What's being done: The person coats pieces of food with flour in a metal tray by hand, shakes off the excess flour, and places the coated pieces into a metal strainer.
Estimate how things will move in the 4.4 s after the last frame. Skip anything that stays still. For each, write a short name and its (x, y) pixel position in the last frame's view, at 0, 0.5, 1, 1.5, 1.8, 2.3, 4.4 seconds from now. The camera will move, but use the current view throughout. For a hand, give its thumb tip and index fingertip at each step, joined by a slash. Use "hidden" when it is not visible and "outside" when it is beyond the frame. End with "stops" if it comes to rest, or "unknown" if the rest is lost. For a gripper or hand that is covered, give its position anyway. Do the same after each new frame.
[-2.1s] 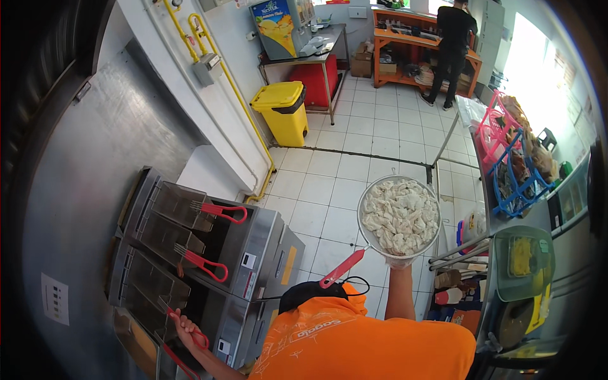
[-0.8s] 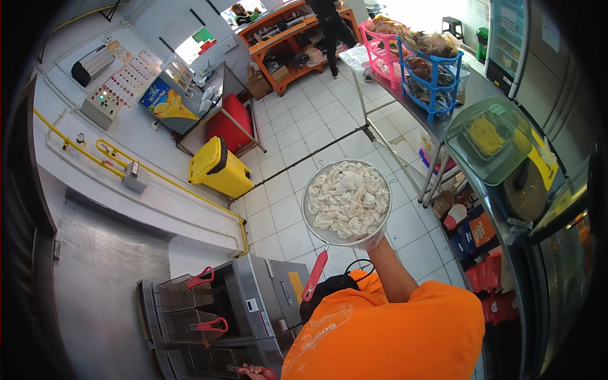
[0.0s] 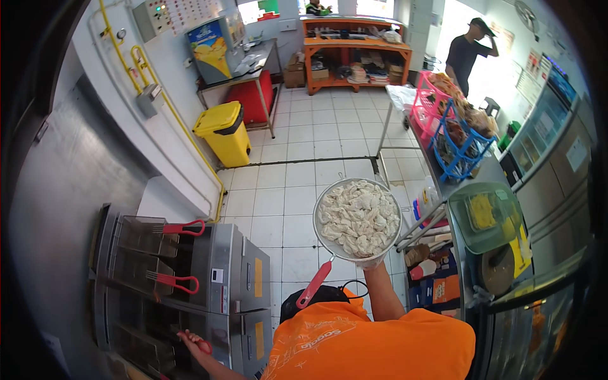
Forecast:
wire fry basket with red handle: (152, 321) (150, 320) (151, 321) (153, 322) (156, 323) (163, 328) (163, 328)
left hand: (179, 337)/(187, 333) (189, 328)/(197, 328) (189, 306)/(197, 312) (198, 332)/(206, 340) (208, 345)/(215, 344) (194, 379)/(193, 365) (129, 366)/(140, 370)

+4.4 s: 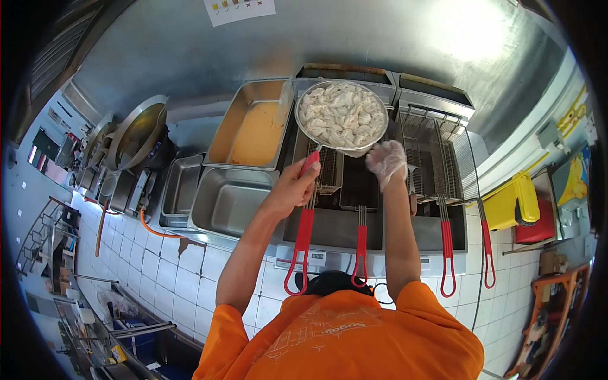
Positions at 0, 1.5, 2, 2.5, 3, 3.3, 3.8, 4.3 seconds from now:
metal strainer with red handle: (342, 116) (314, 139) (319, 139) (307, 141) (312, 140) stops
handful of floured food pieces: hidden hidden hidden (297, 129) (306, 96) (316, 93) (371, 129) (363, 186)
left hand: (319, 163)/(314, 177) (287, 174)/(289, 185) (285, 169)/(287, 183) (274, 183)/(280, 192) (270, 220)/(264, 214) (254, 284)/(256, 283) (272, 342)/(276, 343) (276, 338)/(282, 341)
right hand: (389, 138)/(383, 138) (311, 154)/(305, 126) (300, 138)/(301, 123) (306, 135)/(301, 124) (305, 105)/(307, 89) (312, 101)/(317, 81) (371, 120)/(375, 107) (358, 179)/(368, 173)

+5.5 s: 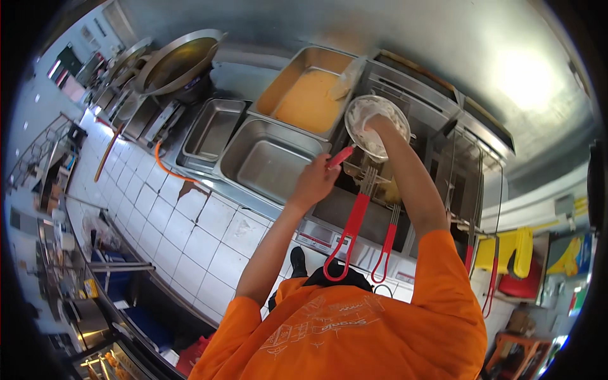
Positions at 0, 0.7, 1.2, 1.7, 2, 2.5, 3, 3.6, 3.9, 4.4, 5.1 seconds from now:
handful of floured food pieces: hidden hidden hidden hidden hidden hidden (399, 115) (437, 133) (415, 176) (397, 183) hidden
left hand: (337, 170)/(328, 161) (342, 165)/(339, 164) (342, 163)/(340, 164) (337, 164)/(342, 169) (340, 163)/(347, 170) (341, 171)/(349, 177) (338, 164)/(340, 173) (322, 172)/(322, 167) (318, 236)/(317, 232) (283, 233)/(283, 230) (316, 199)/(313, 196)
right hand: (361, 127)/(363, 113) (391, 139)/(391, 119) (384, 149)/(388, 119) (382, 155)/(385, 121) (391, 153)/(390, 120) (392, 147)/(388, 127) (398, 120)/(403, 112) (444, 125)/(436, 122) (421, 163)/(418, 163) (394, 183)/(402, 176) (417, 112)/(416, 103)

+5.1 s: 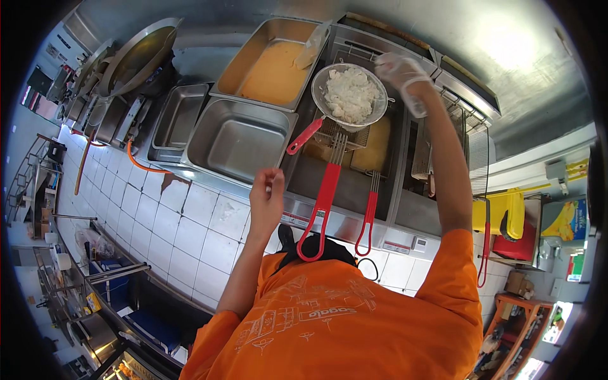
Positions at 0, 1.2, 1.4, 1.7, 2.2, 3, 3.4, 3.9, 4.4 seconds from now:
handful of floured food pieces: hidden hidden hidden hidden hidden (371, 77) (397, 81) (379, 149) hidden
left hand: (280, 175)/(277, 172) (305, 135)/(304, 136) (308, 136)/(306, 135) (306, 137)/(304, 136) (305, 138)/(302, 136) stops
right hand: (382, 70)/(380, 61) (355, 85)/(357, 82) (350, 86)/(359, 82) (337, 90)/(356, 89) (350, 122)/(340, 101) (364, 72)/(364, 68) (402, 61)/(396, 60) (384, 132)/(386, 132) (396, 100)/(401, 101)

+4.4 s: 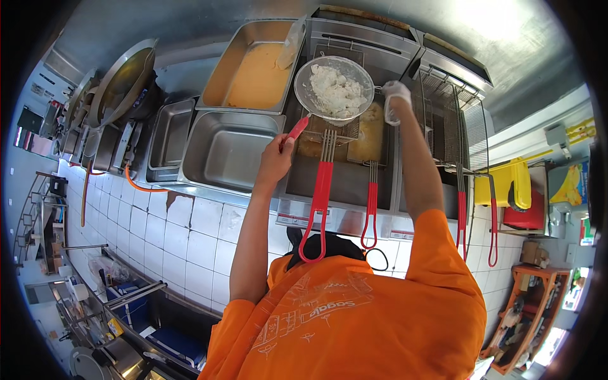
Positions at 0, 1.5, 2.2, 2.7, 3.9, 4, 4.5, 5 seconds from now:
handful of floured food pieces: hidden (358, 90) (368, 150) hidden hidden hidden hidden hidden
right hand: (387, 86)/(391, 86) (350, 90)/(355, 83) (373, 135)/(367, 139) (399, 97)/(400, 101) (345, 88)/(341, 79) (356, 92)/(349, 81) (347, 98)/(335, 82) (339, 110)/(331, 84)

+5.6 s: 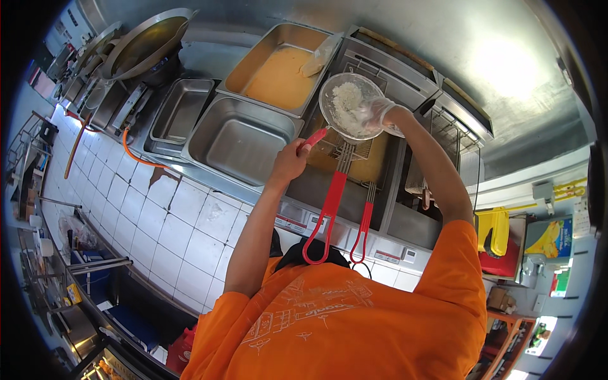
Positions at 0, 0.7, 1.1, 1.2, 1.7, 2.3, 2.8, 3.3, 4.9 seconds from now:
handful of floured food pieces: (365, 116) (385, 105) (395, 156) (378, 167) (371, 143) hidden hidden hidden hidden
right hand: (369, 126)/(361, 105) (379, 102)/(379, 91) (390, 147)/(392, 146) (376, 161)/(378, 158) (390, 133)/(394, 133) (359, 99)/(355, 95) (395, 116)/(398, 115) (359, 122)/(361, 116) (350, 122)/(351, 115)

